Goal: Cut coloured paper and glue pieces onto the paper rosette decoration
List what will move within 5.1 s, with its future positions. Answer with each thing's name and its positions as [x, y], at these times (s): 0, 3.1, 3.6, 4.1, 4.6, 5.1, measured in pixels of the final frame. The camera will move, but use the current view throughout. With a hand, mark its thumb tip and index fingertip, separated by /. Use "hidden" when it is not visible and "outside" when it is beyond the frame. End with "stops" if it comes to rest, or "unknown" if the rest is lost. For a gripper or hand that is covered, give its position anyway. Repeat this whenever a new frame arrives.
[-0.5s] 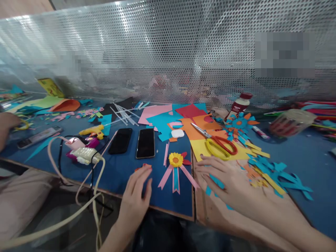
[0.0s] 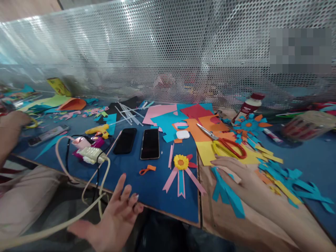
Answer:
yellow hot glue gun: [99, 130] [99, 130] [99, 130] [93, 133] [136, 86] outside
left hand: [81, 214]/[118, 175] [131, 218]/[124, 194] [114, 103]/[106, 96] [118, 126]/[108, 126] [136, 102]/[119, 88] [293, 201]/[278, 180]

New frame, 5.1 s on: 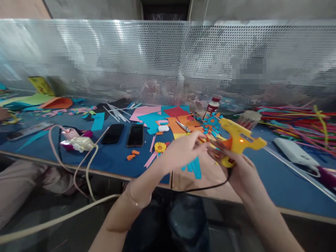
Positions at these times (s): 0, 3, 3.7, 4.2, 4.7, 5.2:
yellow hot glue gun: [239, 136] hidden hidden hidden [114, 116] [106, 123]
blue paper strip: hidden [139, 156] [139, 157] [138, 155] [125, 150] [125, 147]
left hand: [210, 146]/[209, 141] [140, 153]/[142, 142] [140, 153]/[142, 142] [139, 153]/[140, 143] [127, 151]/[122, 149] [126, 141]/[122, 141]

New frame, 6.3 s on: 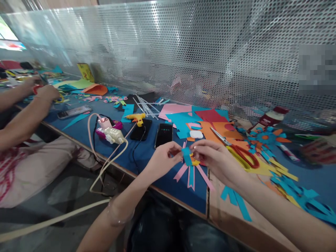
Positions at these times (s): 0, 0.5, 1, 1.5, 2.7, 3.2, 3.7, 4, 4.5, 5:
blue paper strip: [187, 155] [187, 155] [189, 156] [187, 154] [187, 154] [188, 153] [187, 153] [192, 157] stops
right hand: [195, 147]/[193, 148] [194, 144]/[200, 158] [193, 159]/[194, 160] [189, 158]/[190, 162] [189, 159]/[189, 163] [189, 158]/[190, 158] [190, 159]/[188, 158] [188, 164]/[186, 160] stops

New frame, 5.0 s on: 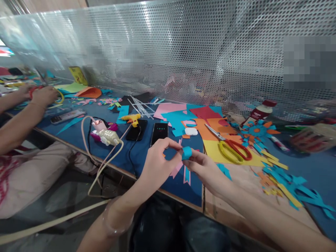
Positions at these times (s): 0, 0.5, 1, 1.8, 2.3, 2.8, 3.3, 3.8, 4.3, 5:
blue paper strip: [186, 153] [186, 152] [187, 154] [185, 158] [183, 159] [184, 160] [181, 160] [160, 149] [155, 154] [155, 154]
left hand: [179, 152]/[181, 150] [180, 150]/[180, 149] [180, 153]/[184, 147] [179, 156]/[184, 154] [178, 156]/[182, 153] [178, 157]/[183, 154] [173, 157]/[178, 152] [154, 146]/[154, 136] [146, 153]/[149, 144] [164, 149]/[164, 142]
right hand: [182, 160]/[180, 156] [186, 160]/[185, 159] [184, 163]/[184, 163] [180, 166]/[179, 170] [176, 174]/[176, 173] [176, 181]/[175, 173] [178, 178]/[178, 177] [165, 142]/[161, 145] [167, 143]/[161, 140] [232, 192]/[225, 170]

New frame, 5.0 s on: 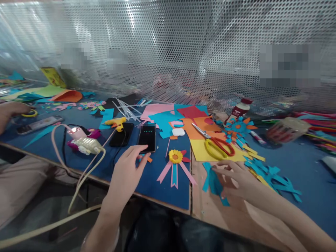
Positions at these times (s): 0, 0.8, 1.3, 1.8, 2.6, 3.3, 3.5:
yellow hot glue gun: [117, 122] [117, 122] [117, 122] [106, 116] [188, 164] [174, 180] [174, 180]
blue paper strip: [214, 179] [189, 160] [137, 149] [120, 155] [141, 171] [143, 180] [144, 179]
left hand: [148, 154]/[148, 146] [187, 173]/[183, 155] [142, 155]/[119, 137] [122, 160]/[117, 147] [139, 165]/[144, 161] [143, 173]/[148, 170] [143, 173]/[148, 171]
right hand: [218, 190]/[211, 168] [185, 166]/[180, 146] [129, 121]/[130, 123] [104, 115]/[105, 116] [181, 179]/[193, 187] [166, 189]/[184, 193] [169, 188]/[187, 194]

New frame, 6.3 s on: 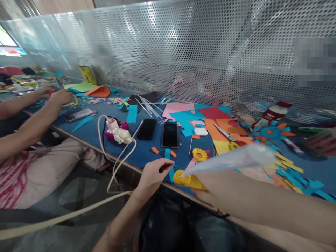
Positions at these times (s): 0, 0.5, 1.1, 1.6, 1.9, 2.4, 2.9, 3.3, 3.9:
yellow hot glue gun: [188, 180] [206, 140] [151, 123] [125, 115] stops
blue paper strip: [171, 173] [169, 170] [163, 166] [158, 156] [176, 156] [195, 158] [201, 153] [207, 153] [205, 155]
left hand: [170, 167]/[175, 164] [167, 163]/[170, 160] [157, 159]/[156, 158] [154, 148]/[155, 147] [171, 151]/[176, 148] [188, 159]/[189, 157] [192, 152]/[191, 149] [199, 153]/[199, 149] [200, 155]/[200, 155]
right hand: [190, 184]/[197, 190] [203, 151]/[208, 146] unknown

